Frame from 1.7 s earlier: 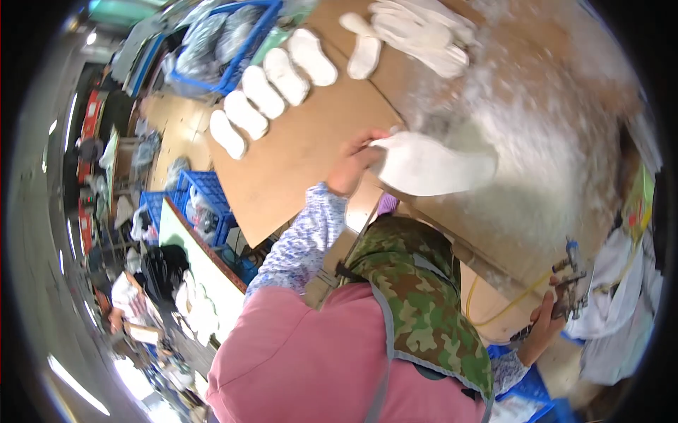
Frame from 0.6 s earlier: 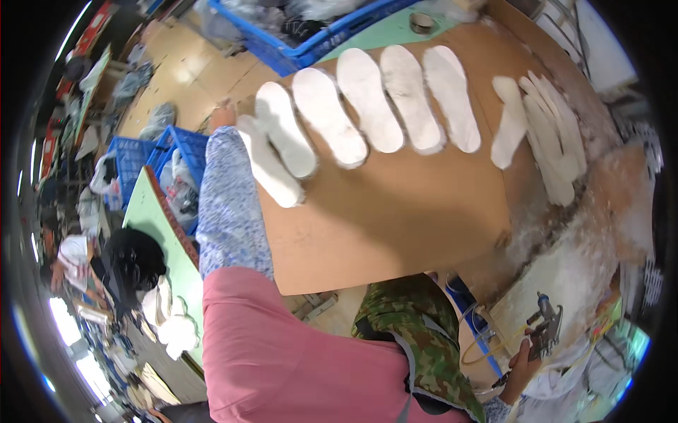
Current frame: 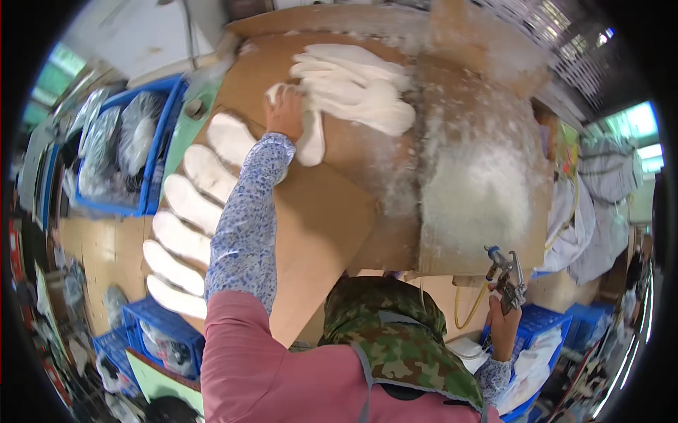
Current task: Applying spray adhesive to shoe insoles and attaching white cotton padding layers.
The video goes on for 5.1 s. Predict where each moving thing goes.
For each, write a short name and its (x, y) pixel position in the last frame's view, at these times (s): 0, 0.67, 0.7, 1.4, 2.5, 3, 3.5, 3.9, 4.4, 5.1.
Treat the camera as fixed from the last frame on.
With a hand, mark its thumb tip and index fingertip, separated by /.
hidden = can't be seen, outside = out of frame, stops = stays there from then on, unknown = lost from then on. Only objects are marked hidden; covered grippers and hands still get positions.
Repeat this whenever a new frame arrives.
metal spray gun with blue nozzle: (507, 278) (525, 275) (526, 273) (519, 257) (511, 250) (527, 236) (527, 239) (524, 244) (513, 245) (494, 254)
white shoe insole: (305, 125) (473, 173) (482, 170) (462, 204) (453, 208) (447, 210) stops
left hand: (295, 111)/(297, 94) (450, 133)/(448, 131) (461, 145)/(460, 142) (433, 196)/(445, 184) (440, 239)/(443, 213) (468, 224)/(480, 208) unknown
right hand: (492, 299)/(495, 284) (513, 292)/(513, 282) (515, 291)/(515, 281) (514, 275)/(515, 264) (508, 271)/(509, 257) (517, 257)/(517, 247) (519, 257)/(520, 249) (516, 262)/(517, 255) (506, 266)/(509, 256) (489, 276)/(492, 269)

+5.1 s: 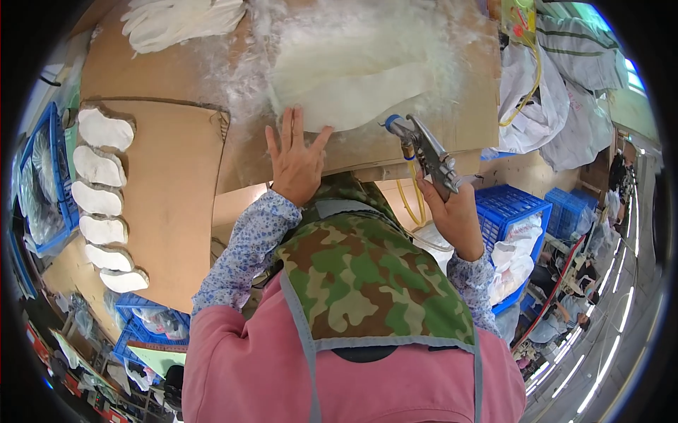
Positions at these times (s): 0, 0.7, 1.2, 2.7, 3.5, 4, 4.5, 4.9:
metal spray gun with blue nozzle: (427, 151) (385, 174) (413, 161) (432, 166) (476, 141) (448, 144) (460, 162) (476, 177)
white shoe insole: (360, 97) (360, 97) (360, 97) (360, 97) (340, 107) (190, 156) (195, 113) (195, 113)
right hand: (422, 182)/(427, 171) (391, 199)/(393, 180) (412, 190)/(417, 172) (427, 194)/(433, 177) (466, 167)/(469, 145) (440, 176)/(440, 151) (446, 195)/(447, 178) (457, 207)/(463, 188)

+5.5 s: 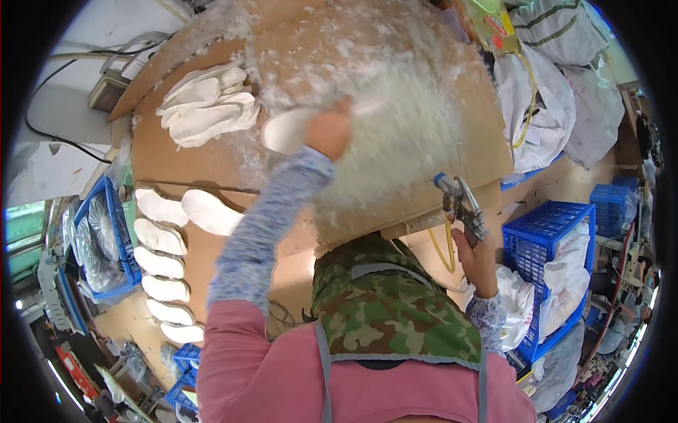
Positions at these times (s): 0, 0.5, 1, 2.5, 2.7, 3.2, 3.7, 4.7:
metal spray gun with blue nozzle: (463, 207) (461, 187) (482, 200) (481, 169) (479, 173) (479, 182) (457, 205) (449, 222)
white shoe insole: (314, 124) (350, 136) (403, 159) (393, 163) stops
left hand: (341, 122)/(343, 102) (372, 137)/(374, 118) (407, 133)/(405, 125) (420, 163)/(429, 145) (418, 163)/(428, 145) (415, 166)/(426, 148) (370, 208)/(383, 187) (352, 233)/(364, 210)
right hand: (456, 231)/(459, 220) (461, 212)/(460, 196) (469, 224)/(471, 212) (477, 193)/(481, 179) (477, 195)/(481, 184) (474, 209)/(478, 201) (458, 228)/(462, 213) (454, 244)/(456, 226)

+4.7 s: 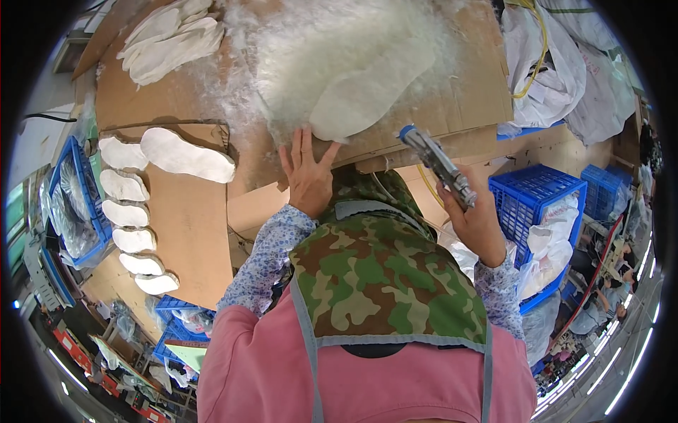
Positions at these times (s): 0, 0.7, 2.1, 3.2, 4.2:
metal spray gun with blue nozzle: (436, 165) (420, 169) (443, 167) (416, 147) (445, 190)
white shoe insole: (371, 91) (371, 91) (371, 89) (180, 211) (189, 194)
left hand: (322, 168)/(336, 142) (314, 157)/(321, 148) (314, 137)/(298, 116) (151, 183)/(155, 165) (165, 27)/(169, 16)
right hand: (441, 192)/(445, 171) (437, 201)/(432, 168) (458, 193)/(455, 169) (412, 182)/(412, 163) (429, 217)/(434, 216)

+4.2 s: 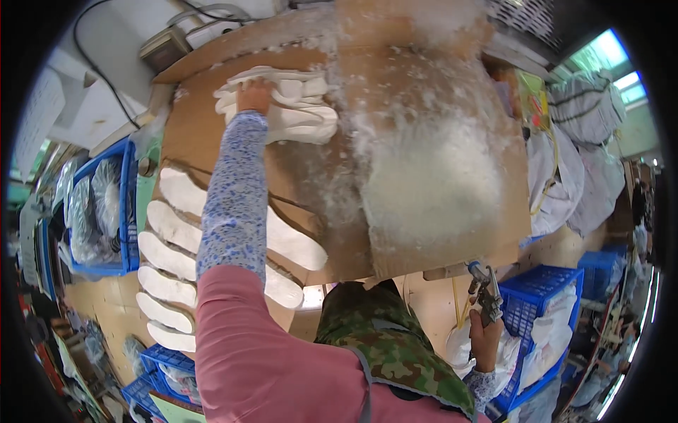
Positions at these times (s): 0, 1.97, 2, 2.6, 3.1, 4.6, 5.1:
metal spray gun with blue nozzle: (486, 292) (505, 251) (505, 251) (505, 256) (480, 251) (488, 257) (458, 257)
white shoe insole: (278, 89) (437, 203) stops
left hand: (265, 92)/(270, 82) (451, 230)/(469, 216) (451, 230)/(468, 217) (448, 232)/(464, 218) (401, 229)/(417, 211) (379, 235)/(396, 217) (379, 233)/(396, 216)
right hand: (474, 312)/(476, 312) (499, 273)/(501, 263) (498, 273)/(501, 263) (498, 274)/(503, 266) (478, 272)/(482, 260) (482, 279)/(487, 267) (459, 280)/(465, 261)

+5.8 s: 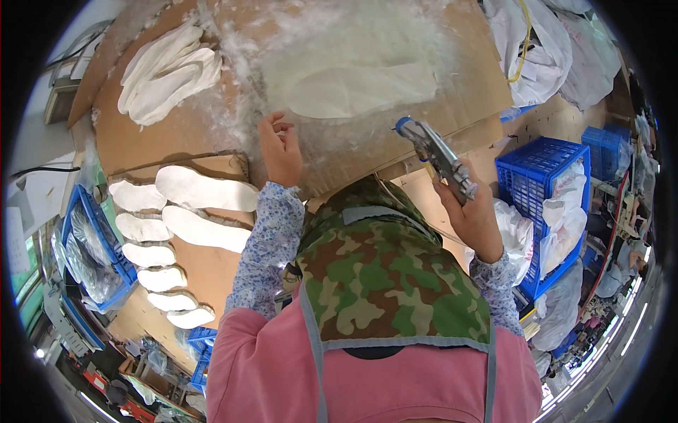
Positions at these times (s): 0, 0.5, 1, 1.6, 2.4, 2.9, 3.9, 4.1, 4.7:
metal spray gun with blue nozzle: (438, 157) (506, 136) (458, 101) (400, 114) (394, 83) (392, 84) (383, 105) (380, 107) (475, 71)
white shoe insole: (360, 90) (360, 88) (301, 269) (222, 266) (258, 311) (242, 298) (223, 272) stops
left hand: (291, 133)/(282, 113) (296, 108)/(280, 92) (263, 280)/(245, 258) (194, 262)/(190, 242) (260, 339)/(255, 331) (214, 312)/(204, 303) (242, 284)/(233, 272) (245, 281)/(231, 267) (226, 299)/(213, 293)
right hand: (438, 186)/(441, 168) (498, 165)/(498, 158) (464, 131)/(457, 109) (409, 150)/(402, 125) (406, 117)/(397, 98) (405, 119)/(395, 98) (394, 140)/(386, 123) (393, 140)/(382, 121) (467, 85)/(469, 91)

